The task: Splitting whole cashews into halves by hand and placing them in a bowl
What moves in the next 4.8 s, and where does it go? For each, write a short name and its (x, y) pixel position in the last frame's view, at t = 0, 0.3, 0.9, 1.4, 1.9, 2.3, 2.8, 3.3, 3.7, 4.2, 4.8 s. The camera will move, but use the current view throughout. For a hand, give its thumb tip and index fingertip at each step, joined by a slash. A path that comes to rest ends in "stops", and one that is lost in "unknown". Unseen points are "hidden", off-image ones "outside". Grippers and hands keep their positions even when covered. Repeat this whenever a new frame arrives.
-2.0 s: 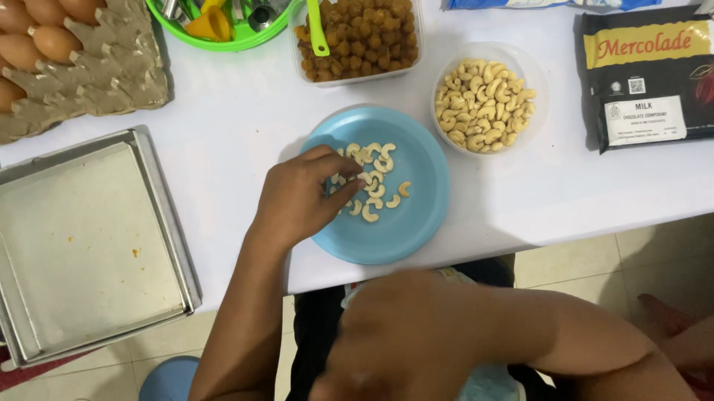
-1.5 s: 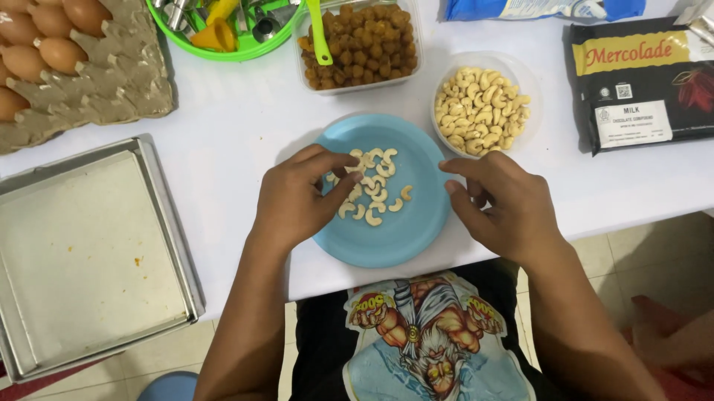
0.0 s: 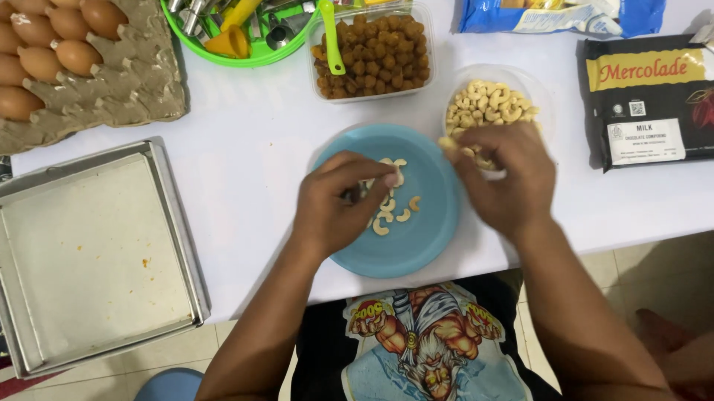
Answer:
cashew nut: (447, 144) (408, 164) (404, 173) (401, 181) (399, 182) (397, 188) (396, 193) (396, 191) (398, 192) (401, 193) hidden
left hand: (389, 174)/(393, 166) (404, 169)/(406, 162) (400, 183)/(401, 174) (397, 195)/(396, 185) (396, 196)/(394, 189) (400, 200)/(396, 193) (400, 207)/(395, 199) (399, 206)/(393, 197) (401, 207)/(397, 197) (388, 196)/(397, 191) (372, 191)/(384, 179)
right hand: (448, 151)/(455, 140) (411, 173)/(419, 171) (409, 183)/(408, 165) (405, 189)/(408, 169) (403, 188)/(404, 175) (398, 195)/(400, 182) (394, 200)/(400, 192) (398, 194)/(399, 187) (401, 198)/(398, 189) (415, 191)/(408, 175) (439, 189)/(430, 183)

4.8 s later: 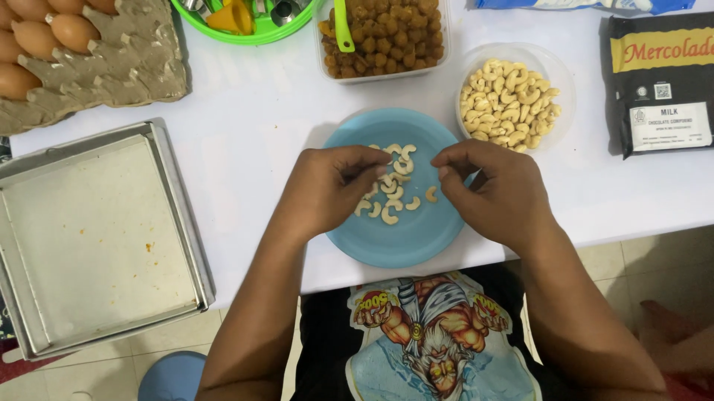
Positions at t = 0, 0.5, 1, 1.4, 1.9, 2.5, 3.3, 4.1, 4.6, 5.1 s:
cashew nut: hidden hidden hidden hidden hidden hidden hidden (480, 100) (373, 146) (373, 149)
left hand: (378, 173)/(390, 161) (370, 182)/(379, 163) (386, 195)/(396, 168) (413, 224)/(415, 167) (406, 209)/(411, 188) (414, 202)/(418, 191) (353, 189)/(344, 176) (334, 178)/(338, 171) (365, 156)/(372, 147) (368, 152)/(374, 144)
right hand: (447, 171)/(438, 165) (404, 176)/(404, 170) (440, 167)/(432, 157) (457, 169)/(453, 158) (529, 131)/(521, 129) (512, 117)/(515, 92) (463, 131)/(472, 116) (490, 115)/(488, 90) (377, 155)/(384, 141) (385, 155)/(384, 146)

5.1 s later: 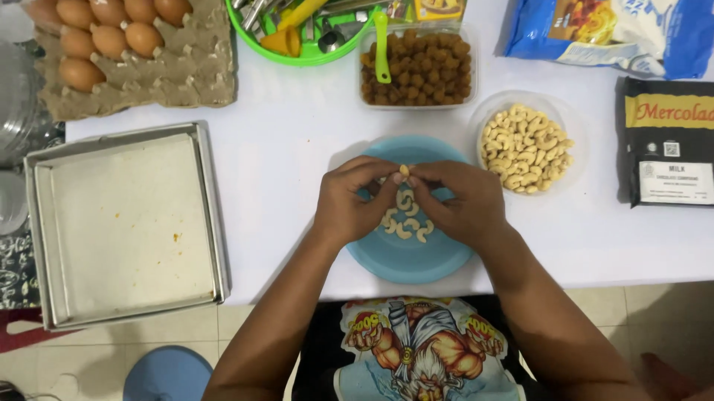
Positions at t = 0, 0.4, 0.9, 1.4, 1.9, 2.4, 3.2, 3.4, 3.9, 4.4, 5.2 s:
cashew nut: (404, 170) (403, 174) (404, 183) (403, 185) (406, 182) (410, 181) (420, 167) (418, 166) (425, 171) (464, 161) hidden
left hand: (398, 172)/(406, 166) (400, 180)/(403, 173) (404, 189)/(406, 181) (404, 195)/(404, 183) (409, 191)/(403, 181) (408, 189)/(406, 182) (415, 180)/(416, 169) (415, 175)/(414, 170) (415, 175)/(413, 173) (420, 156)/(432, 142) (399, 148)/(403, 136)
right hand: (414, 178)/(414, 169) (413, 180)/(412, 170) (408, 191)/(410, 179) (407, 191)/(411, 184) (405, 191)/(411, 180) (412, 185)/(414, 175) (420, 167)/(426, 156) (424, 166)/(427, 155) (437, 167)/(436, 158) (472, 160)/(475, 145) (548, 122)/(549, 113)

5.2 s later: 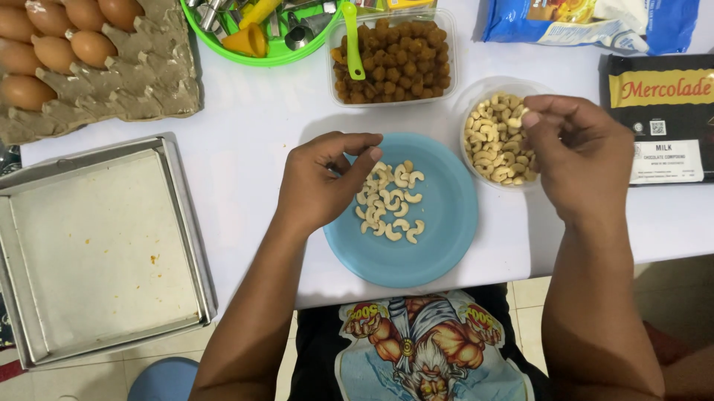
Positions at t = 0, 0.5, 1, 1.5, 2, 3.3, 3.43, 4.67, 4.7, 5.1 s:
cashew nut: (520, 114) (433, 169) (428, 173) (430, 181) (427, 183) hidden hidden hidden hidden hidden
cashew piece: hidden hidden hidden hidden hidden hidden hidden (554, 114) (549, 113) (482, 146)
left hand: (376, 153)/(380, 140) (426, 174)/(431, 161) (423, 179)/(428, 167) (426, 189)/(427, 186) (424, 192)/(424, 181) (373, 153)/(382, 141) (369, 148)/(377, 137) (347, 146)/(349, 137) stops
right hand: (527, 114)/(528, 104) (442, 167)/(451, 153) (432, 177)/(436, 170) (427, 185)/(435, 178) (432, 190)/(429, 184) (448, 171)/(441, 178) (444, 178)/(437, 174) (562, 120)/(551, 101) (561, 120)/(553, 101) (469, 170)/(467, 162)

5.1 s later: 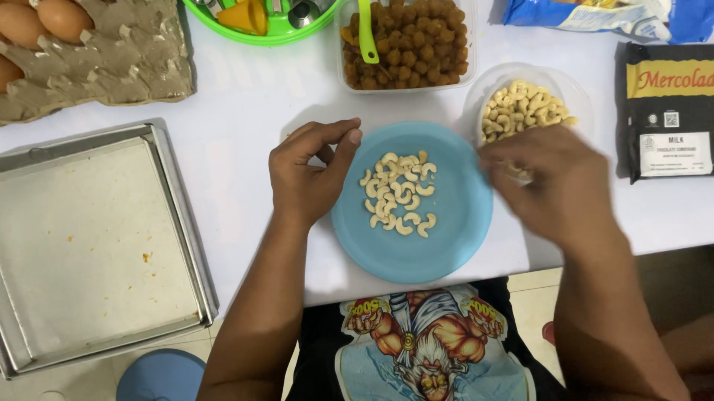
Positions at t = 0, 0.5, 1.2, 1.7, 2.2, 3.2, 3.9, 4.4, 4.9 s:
cashew piece: (495, 139) (424, 172) hidden hidden hidden hidden hidden hidden hidden
cashew nut: hidden hidden hidden hidden hidden (414, 169) (404, 166) (404, 171) (402, 177)
left hand: (355, 134)/(356, 125) (355, 131)/(358, 124) (341, 134)/(342, 124) (342, 133)/(343, 124) (348, 134)/(349, 125) (408, 174)/(413, 164) (403, 171)/(406, 158) (400, 179)/(398, 166) (408, 187)/(398, 174)
right hand: (484, 164)/(482, 156) (436, 184)/(434, 185) (540, 138)/(541, 110) (509, 168)/(503, 152) (514, 160)/(499, 152) (412, 183)/(425, 170) (411, 170)/(411, 157) (412, 175)/(410, 160) (410, 181)/(406, 168)

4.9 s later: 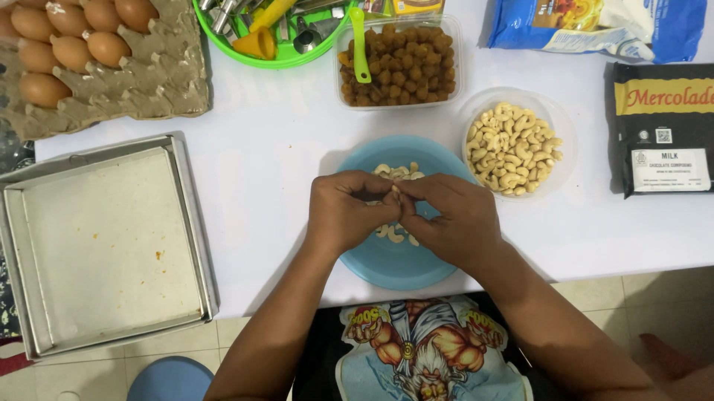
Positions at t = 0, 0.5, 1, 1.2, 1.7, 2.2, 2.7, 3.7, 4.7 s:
left hand: (402, 199)/(393, 187) (398, 198)/(396, 187) (393, 195)/(403, 183) (389, 189)/(398, 180) (388, 189)/(398, 181) (391, 189)/(395, 180) (385, 191)/(392, 189) (407, 189)/(407, 188) (403, 191)/(404, 187)
right hand: (401, 192)/(397, 180) (406, 192)/(400, 181) (421, 194)/(410, 178) (423, 198)/(412, 182) (415, 192)/(419, 180) (420, 192)/(420, 178) (457, 203)/(443, 186) (493, 149)/(494, 124) (502, 169)/(526, 119)

